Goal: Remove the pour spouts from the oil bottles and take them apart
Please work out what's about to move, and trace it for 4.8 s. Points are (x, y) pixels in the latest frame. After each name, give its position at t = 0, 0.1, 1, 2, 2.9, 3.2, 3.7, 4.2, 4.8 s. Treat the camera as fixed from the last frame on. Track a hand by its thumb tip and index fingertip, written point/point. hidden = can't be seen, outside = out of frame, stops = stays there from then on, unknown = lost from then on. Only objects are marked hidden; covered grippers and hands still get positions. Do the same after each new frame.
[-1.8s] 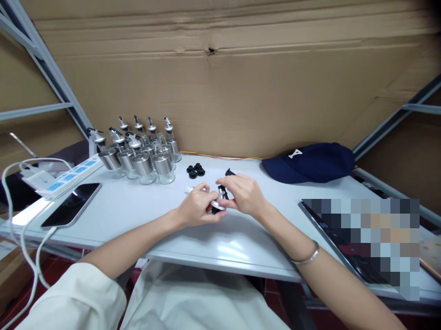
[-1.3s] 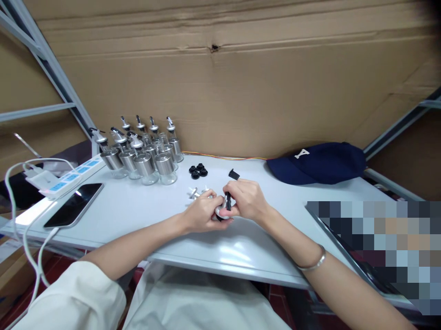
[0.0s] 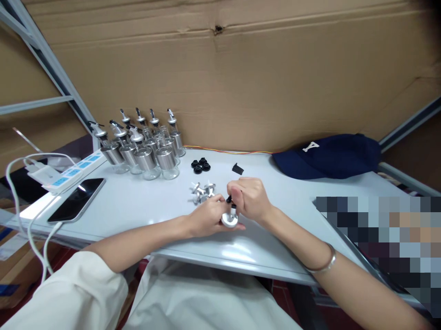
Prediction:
silver pour spout: (230, 218) (232, 220) (220, 201) (223, 205) (225, 196) (219, 187) (222, 191) (221, 190) (220, 180)
black spout lever: (229, 199) (231, 198) (223, 180) (238, 176) (236, 172) hidden hidden hidden hidden
small black spout tip: (234, 206) (235, 207) (220, 187) (224, 193) (232, 184) (226, 177) (231, 183) (232, 183) (239, 175)
black rubber stopper: hidden hidden hidden hidden (220, 202) (214, 193) (217, 197) hidden hidden
left hand: (244, 231)/(230, 222) (244, 234)/(229, 221) (232, 205)/(221, 202) (234, 209)/(225, 204) (234, 203)/(222, 200) (226, 193)/(221, 194) (227, 203)/(223, 197) (224, 205)/(221, 191) (221, 185)/(224, 178)
right hand: (237, 185)/(236, 201) (234, 184)/(235, 202) (233, 179)/(230, 183) (245, 177)/(242, 180) (241, 172)/(235, 172) (234, 179)/(225, 176) (233, 182)/(229, 183) (233, 183)/(229, 185) (233, 182)/(237, 193)

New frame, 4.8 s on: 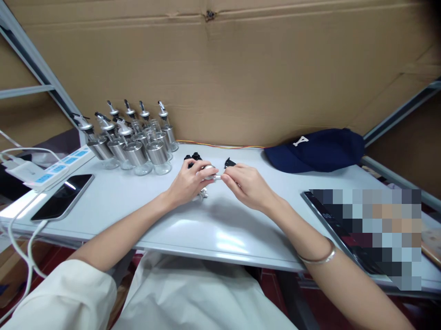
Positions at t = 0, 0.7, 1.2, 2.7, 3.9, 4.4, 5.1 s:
silver pour spout: (210, 174) (205, 167) (209, 169) (213, 173) (219, 180) stops
small black spout tip: (228, 169) (235, 163) (244, 177) (238, 183) stops
black rubber stopper: hidden hidden hidden hidden (213, 179) (211, 176) (225, 177)
left hand: (211, 179)/(215, 172) (208, 171)/(210, 162) (210, 174)/(212, 165) (215, 180)/(215, 167) (214, 184)/(216, 178) (212, 183)/(212, 173) (212, 180)/(214, 172)
right hand: (222, 176)/(227, 187) (239, 162)/(234, 164) (248, 177)/(243, 179) (231, 171)/(229, 164) (219, 177)/(227, 191) (219, 176)/(218, 177) (223, 172)/(230, 186)

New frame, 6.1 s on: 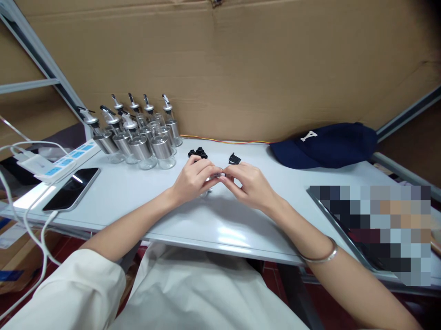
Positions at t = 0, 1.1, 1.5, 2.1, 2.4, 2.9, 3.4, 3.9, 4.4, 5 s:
silver pour spout: (220, 175) (221, 176) (216, 172) (217, 176) (223, 179) (219, 171) (216, 172) (215, 173) (224, 162) (221, 169)
black rubber stopper: hidden (214, 175) (210, 170) (212, 175) (219, 179) (213, 169) (210, 170) (208, 171) (189, 157) (189, 158)
left hand: (223, 179)/(220, 173) (215, 178)/(210, 177) (211, 172)/(203, 176) (216, 163)/(210, 182) (217, 181)/(213, 177) (213, 175)/(212, 171) (212, 160)/(201, 174) (208, 159)/(200, 174) (187, 163)/(188, 159) (188, 159)/(188, 163)
right hand: (220, 178)/(222, 183) (223, 168)/(230, 185) (219, 169)/(221, 184) (219, 180)/(226, 183) (222, 170)/(232, 187) (222, 167)/(226, 185) (219, 174)/(221, 173) (218, 177)/(222, 181) (229, 165)/(225, 166) (226, 171)/(225, 173)

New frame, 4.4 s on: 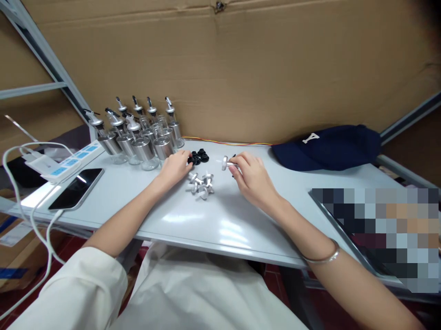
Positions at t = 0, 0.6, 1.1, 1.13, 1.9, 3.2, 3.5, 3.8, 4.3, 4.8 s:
silver pour spout: (225, 163) (222, 170) (212, 184) (212, 184) (207, 183) hidden hidden hidden hidden hidden
glass oil bottle with steel sleeve: (144, 151) (144, 151) (144, 151) (144, 151) (144, 151) (212, 222) (220, 218) (220, 216) (222, 225) (220, 226)
silver pour spout: (134, 126) (134, 126) (134, 126) (134, 126) (134, 126) (214, 192) (225, 190) (224, 189) (224, 195) (222, 195)
black spout lever: hidden hidden hidden hidden hidden (220, 181) (235, 178) (235, 179) (230, 180) (227, 180)
small black spout tip: hidden hidden hidden hidden hidden (205, 179) (220, 177) stops
left hand: (189, 164)/(190, 160) (190, 160)/(190, 164) (210, 170)/(212, 173) (210, 170)/(212, 174) (171, 134)/(169, 127) (227, 205)/(215, 176) (235, 205)/(224, 180) (237, 204)/(235, 186) (229, 206)/(232, 194) (224, 205)/(230, 194)
right hand: (230, 166)/(227, 168) (227, 172)/(227, 174) (220, 192)/(217, 188) (220, 192)/(216, 189) (220, 184)/(212, 179) (241, 166)/(234, 166) (240, 178)/(235, 187) (227, 194)/(240, 191) (209, 185)/(223, 197) (208, 181)/(233, 196)

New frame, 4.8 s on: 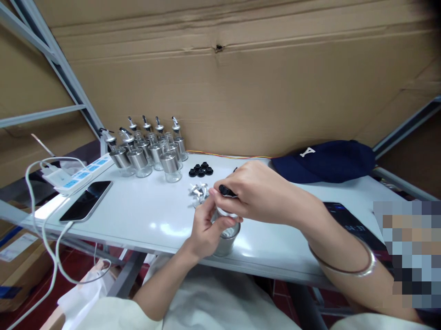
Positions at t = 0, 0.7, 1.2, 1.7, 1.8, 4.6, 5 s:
glass oil bottle with steel sleeve: (226, 237) (226, 237) (225, 238) (225, 233) (223, 233) (152, 166) (152, 166)
silver pour spout: (227, 206) (228, 202) (228, 209) (233, 184) (242, 179) hidden hidden
black spout lever: (231, 192) (230, 181) (231, 171) (232, 162) (241, 154) hidden hidden
small black spout tip: (223, 190) (223, 178) (225, 194) (228, 161) (237, 153) hidden hidden
left hand: (230, 216)/(234, 206) (229, 215)/(235, 213) (233, 219)/(237, 222) (232, 220)/(234, 207) (231, 220)/(232, 206) (252, 188)/(250, 179) (245, 181)/(248, 178)
right hand: (214, 193)/(237, 208) (201, 192)/(234, 207) (208, 189)/(233, 207) (206, 171)/(233, 183) (214, 165)/(239, 178) unknown

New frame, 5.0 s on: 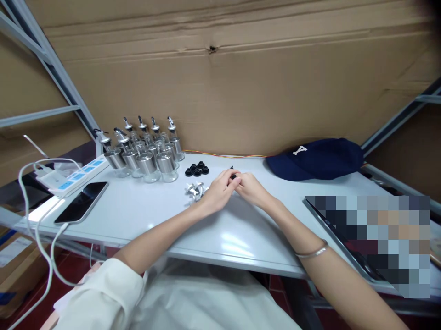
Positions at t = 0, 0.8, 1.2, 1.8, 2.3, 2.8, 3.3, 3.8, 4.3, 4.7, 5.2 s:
silver pour spout: hidden (219, 181) (212, 174) (211, 170) (215, 170) (219, 175) (222, 177) (226, 175) (229, 175) (227, 175) (217, 167)
black spout lever: hidden (227, 172) (239, 180) (236, 180) (235, 177) hidden hidden hidden hidden hidden (231, 177)
small black spout tip: hidden hidden (210, 163) (214, 160) (222, 165) (228, 173) (229, 173) (233, 171) (235, 170) (235, 172) (236, 175)
left hand: (239, 179)/(243, 176) (227, 166)/(228, 172) (213, 167)/(210, 165) (215, 164)/(213, 162) (222, 170)/(220, 167) (223, 176)/(226, 174) (226, 178)/(226, 179) (231, 182)/(231, 171) (237, 184)/(234, 178) (232, 184)/(231, 175) (221, 172)/(221, 165)
right hand: (230, 183)/(230, 191) (228, 175)/(224, 174) (242, 179)/(240, 181) (243, 181)/(235, 185) (241, 181)/(233, 184) (230, 174)/(224, 173) (229, 177)/(229, 181) (234, 173)/(231, 174) (237, 170)/(234, 176) (235, 168)/(240, 182) (238, 175)/(233, 177)

